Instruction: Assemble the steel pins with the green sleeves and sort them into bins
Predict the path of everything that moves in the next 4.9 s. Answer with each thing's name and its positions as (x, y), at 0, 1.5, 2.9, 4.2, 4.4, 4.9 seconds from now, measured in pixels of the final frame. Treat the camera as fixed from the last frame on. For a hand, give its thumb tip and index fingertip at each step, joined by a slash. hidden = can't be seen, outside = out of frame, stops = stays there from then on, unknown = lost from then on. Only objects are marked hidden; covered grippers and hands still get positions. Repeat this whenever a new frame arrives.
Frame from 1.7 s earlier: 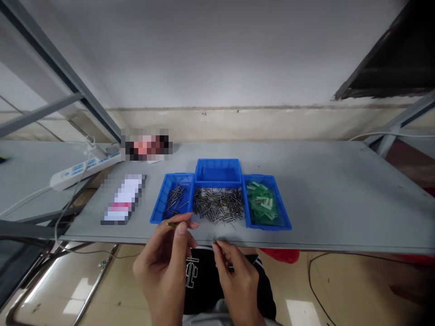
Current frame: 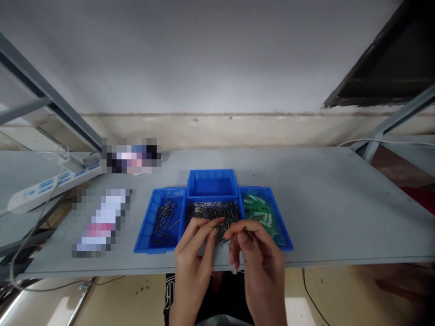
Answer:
brass-coloured screw: (243, 230) (228, 231) (230, 236) hidden hidden hidden
left hand: (212, 231)/(225, 223) (155, 231)/(149, 220) (220, 238)/(227, 238) (159, 231)/(163, 224) (139, 229)/(139, 220) (149, 233)/(145, 218)
right hand: (240, 231)/(229, 236) (228, 236)/(221, 221) (230, 241)/(221, 226) (224, 222)/(219, 221) (222, 219)/(218, 219) (221, 216)/(219, 222)

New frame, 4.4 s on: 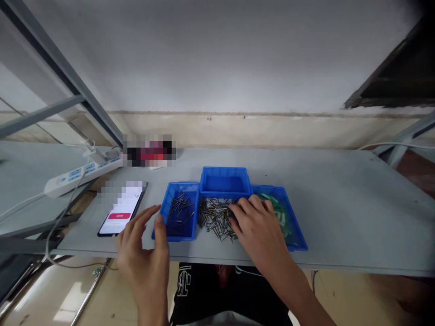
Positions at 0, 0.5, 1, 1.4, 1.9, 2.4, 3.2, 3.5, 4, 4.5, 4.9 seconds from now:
brass-coloured screw: hidden hidden (245, 233) (241, 230) (246, 236) (231, 227) (234, 223) (231, 228) (206, 223) hidden hidden
left hand: (160, 215)/(159, 207) (167, 220)/(163, 207) (163, 232)/(164, 226) (235, 232)/(245, 225) (235, 236)/(245, 236) (227, 231)/(235, 228) (229, 226)/(236, 223) (225, 230)/(234, 229) (199, 229)/(201, 224) (175, 223)/(176, 218) (171, 225)/(175, 221)
right hand: (235, 213)/(232, 213) (234, 211)/(232, 217) (249, 238)/(245, 233) (245, 232)/(246, 233) (245, 241)/(244, 232) (237, 239)/(231, 220) (235, 228)/(229, 210) (233, 233)/(228, 218) (257, 236)/(249, 223) (237, 227)/(234, 229) (232, 236)/(229, 237)

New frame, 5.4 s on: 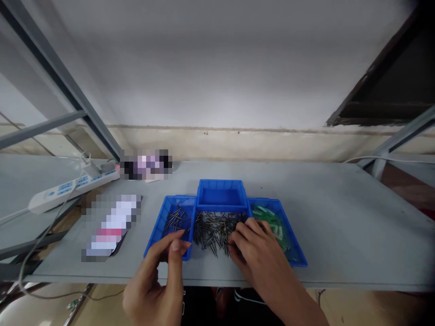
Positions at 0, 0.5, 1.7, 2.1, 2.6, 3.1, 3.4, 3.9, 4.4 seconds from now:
silver steel screw: hidden hidden (222, 248) (227, 249) (225, 251) (234, 231) (231, 188) (227, 192) (227, 192)
left hand: (176, 240)/(176, 237) (181, 242)/(183, 236) (220, 247)/(229, 244) (227, 249)/(235, 243) (227, 251)/(230, 251) (196, 238)/(198, 234) (169, 256)/(175, 258) (192, 292)/(198, 291) (197, 295)/(204, 296)
right hand: (233, 240)/(228, 242) (239, 229)/(239, 240) (236, 244)/(229, 240) (245, 243)/(239, 247) (244, 248)/(236, 250) (248, 231)/(243, 229) (237, 185)/(232, 184) (223, 244)/(223, 246) (224, 243)/(224, 243)

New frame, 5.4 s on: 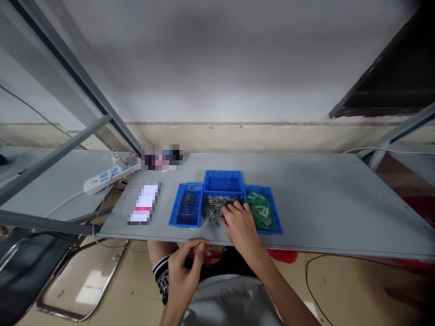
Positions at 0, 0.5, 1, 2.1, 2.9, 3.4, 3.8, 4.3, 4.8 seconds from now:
left hand: (204, 244)/(208, 245) (204, 242)/(208, 243) (204, 239)/(208, 242) (194, 229)/(199, 228) (199, 210)/(205, 211) (188, 214)/(194, 215) (190, 214)/(195, 215) (194, 214)/(201, 216) (206, 213)/(211, 216)
right hand: (223, 216)/(222, 216) (223, 215)/(223, 215) (223, 214)/(223, 215) (219, 217)/(217, 218) (223, 204)/(221, 209) (219, 208)/(218, 210) (217, 206)/(217, 208) (214, 204)/(215, 208) (222, 206)/(220, 209)

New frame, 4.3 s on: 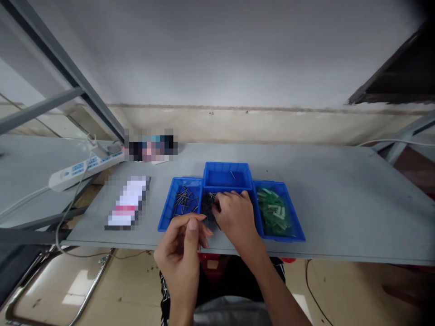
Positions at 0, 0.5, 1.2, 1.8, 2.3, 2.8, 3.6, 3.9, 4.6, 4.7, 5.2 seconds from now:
silver steel screw: hidden (221, 199) (236, 216) (230, 219) (232, 221) (233, 171) hidden hidden hidden hidden hidden
silver steel screw: hidden hidden hidden hidden hidden hidden hidden hidden (231, 218) (232, 220) (236, 228)
left hand: (193, 219)/(201, 222) (209, 217)/(216, 221) (233, 219)/(237, 219) (228, 221)/(229, 220) (228, 221)/(230, 216) (183, 224)/(192, 224) (192, 219)/(201, 221) (195, 218)/(204, 219) (227, 220)/(233, 222) (228, 223)/(233, 223) (233, 227)/(233, 233)
right hand: (216, 203)/(217, 208) (228, 207)/(226, 211) (246, 222)/(241, 216) (237, 222)/(231, 218) (236, 224)/(233, 224) (237, 175)/(233, 175) (220, 218)/(216, 221) (220, 217)/(216, 220) (243, 220)/(241, 224) (241, 221)/(240, 226) (243, 223)/(238, 220)

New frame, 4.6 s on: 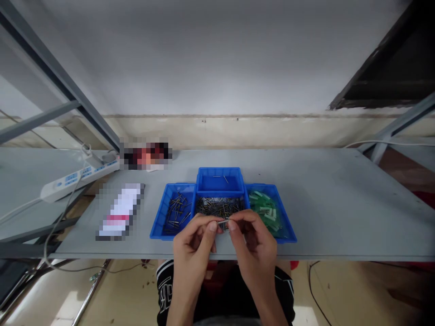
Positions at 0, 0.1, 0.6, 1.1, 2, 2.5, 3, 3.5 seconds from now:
silver steel screw: (222, 221) (222, 222) (226, 230) (228, 235) (237, 226) (237, 220) (222, 188) (218, 184)
left hand: (216, 222)/(222, 224) (217, 225)/(222, 225) (222, 229)/(222, 234) (227, 236)/(228, 238) (235, 227)/(236, 225) (236, 221)/(235, 217) (185, 211)/(189, 211) (190, 213)/(196, 213)
right hand: (231, 222)/(229, 225) (230, 222)/(228, 227) (231, 224)/(226, 221) (240, 234)/(234, 232) (246, 229)/(241, 229) (243, 223)/(241, 221) (226, 187)/(224, 191) (228, 207)/(225, 212)

